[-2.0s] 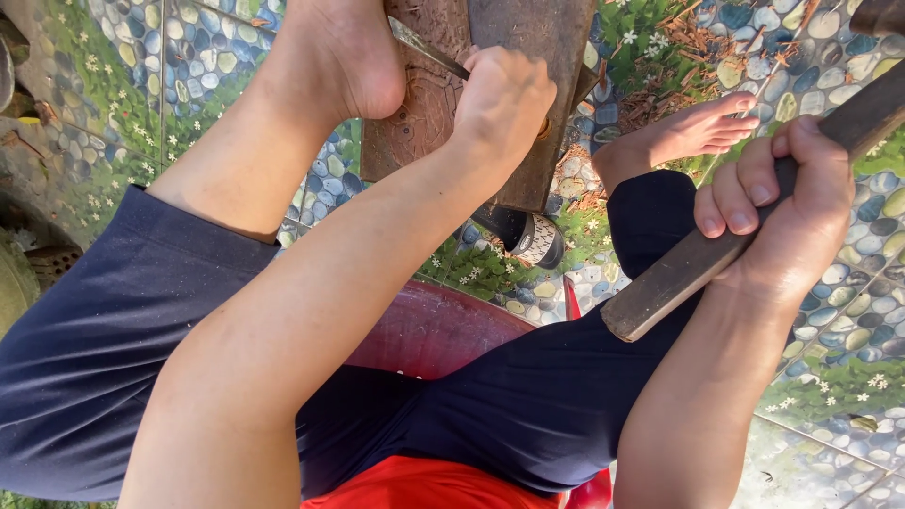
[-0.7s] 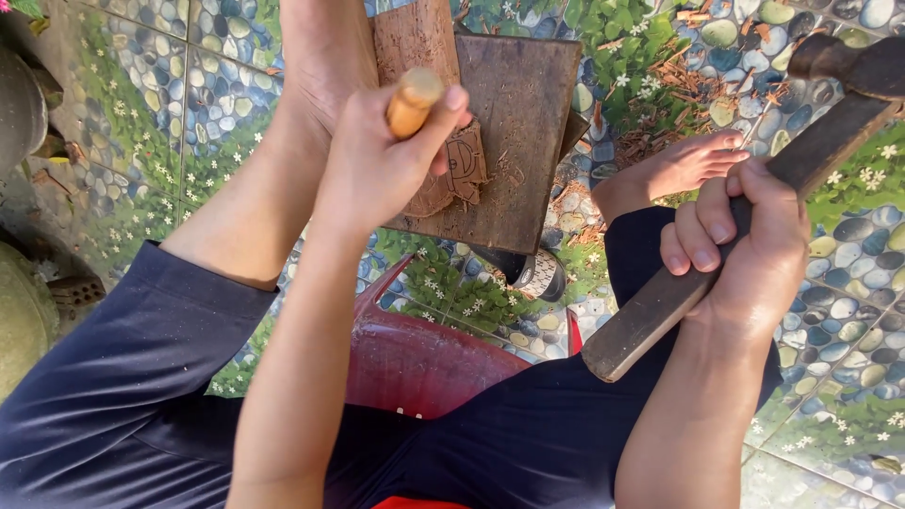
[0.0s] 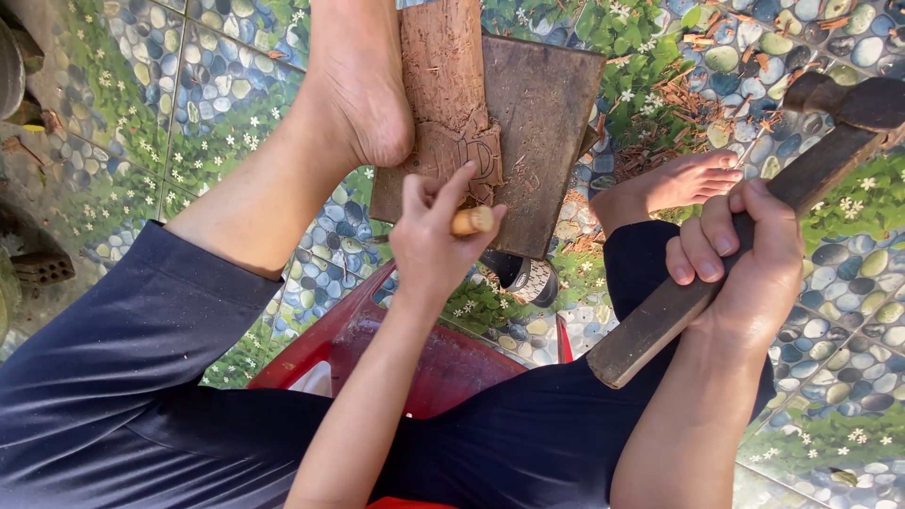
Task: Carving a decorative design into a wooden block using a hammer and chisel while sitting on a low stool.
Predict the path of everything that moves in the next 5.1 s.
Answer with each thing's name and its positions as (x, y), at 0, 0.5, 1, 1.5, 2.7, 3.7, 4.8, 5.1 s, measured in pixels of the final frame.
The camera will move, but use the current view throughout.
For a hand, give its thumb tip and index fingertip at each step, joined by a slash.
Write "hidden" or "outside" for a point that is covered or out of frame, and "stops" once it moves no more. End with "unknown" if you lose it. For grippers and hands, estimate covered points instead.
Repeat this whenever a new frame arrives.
claw hammer with dark wooden handle: (768, 209) (759, 199) (762, 204) (760, 204) (751, 208) (572, 197) (592, 195) (597, 170)
chisel with wooden handle: (438, 228) (452, 209) (460, 193) (455, 191) (414, 271) (405, 278) (411, 263) (438, 261)
carved reddish wooden block: (447, 106) (447, 106) (447, 106) (447, 106) (447, 106) (447, 106) (467, 137) (469, 134)
left hand: (502, 208)/(472, 167) (499, 195)/(489, 152) (500, 196)/(498, 131) (504, 190)/(497, 127) (435, 257)/(442, 231) (425, 264)/(403, 223) (440, 241)/(439, 211) (462, 257)/(470, 216)
right hand: (750, 185)/(736, 208) (736, 177)/(725, 200) (740, 179)/(726, 200) (739, 180)/(725, 202) (732, 182)/(719, 205) (518, 186)/(535, 192) (548, 184)/(559, 189) (553, 158)/(569, 179)

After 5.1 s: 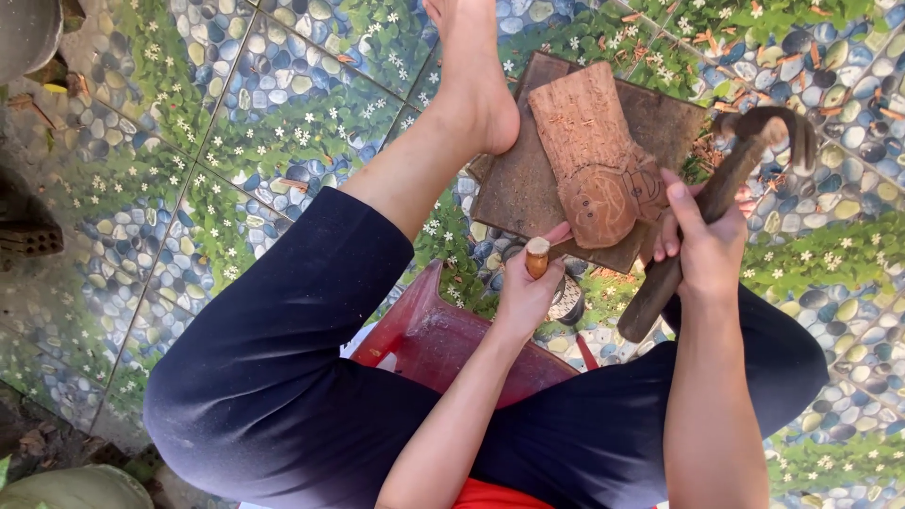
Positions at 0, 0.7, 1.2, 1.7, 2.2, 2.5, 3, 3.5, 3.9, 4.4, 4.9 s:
claw hammer with dark wooden handle: (711, 198) (748, 214) (733, 212) (737, 210) (712, 217) (696, 233) (719, 273) (741, 268) (745, 259) (769, 262) (787, 265)
chisel with wooden handle: (536, 264) (520, 267) (696, 433) (603, 296) (539, 217) (527, 190) (568, 191) (570, 213) (564, 253) (569, 256) (564, 230)
carved reddish wooden block: (593, 156) (596, 153) (596, 153) (596, 153) (605, 152) (647, 143) (787, 182) (805, 196) (788, 195) (781, 187) (802, 185)
left hand: (561, 263)/(571, 227) (547, 242)/(548, 253) (622, 384)/(678, 393) (659, 251)/(651, 219) (587, 209)/(560, 172) (582, 196)/(545, 120) (643, 183)/(667, 105) (651, 221)/(639, 171) (637, 233)/(653, 226) (637, 261)/(636, 210) (636, 240)/(627, 209)
right hand: (672, 184)/(679, 204) (710, 196)/(712, 215) (700, 195)/(691, 206) (695, 190)/(690, 194) (671, 205)/(669, 212) (674, 206)/(675, 221) (721, 245)/(722, 243) (748, 246)/(741, 250) (753, 249)/(730, 244) (769, 240)/(745, 244) (757, 245)/(747, 251)

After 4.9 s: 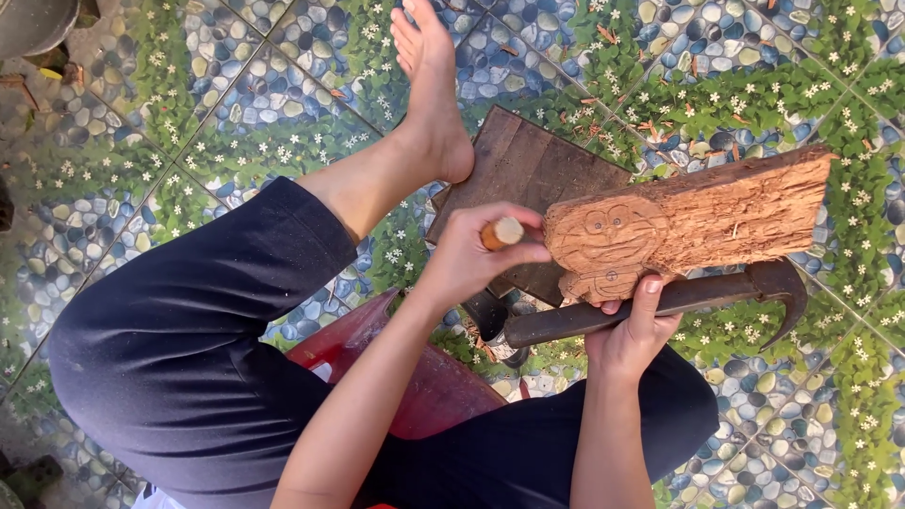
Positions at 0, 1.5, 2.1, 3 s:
claw hammer with dark wooden handle: (679, 298) hidden (656, 265) (699, 284)
chisel with wooden handle: (492, 239) (579, 397) (477, 259) (518, 220)
carved reddish wooden block: (682, 223) (648, 258) (602, 210) (561, 186)
left hand: (551, 254)/(545, 227) (628, 378)/(646, 320) (526, 254)/(535, 245) (554, 214)/(541, 227)
right hand: (656, 278)/(649, 284) (635, 274)/(579, 274) (588, 284)/(622, 250) (679, 259)/(672, 261)

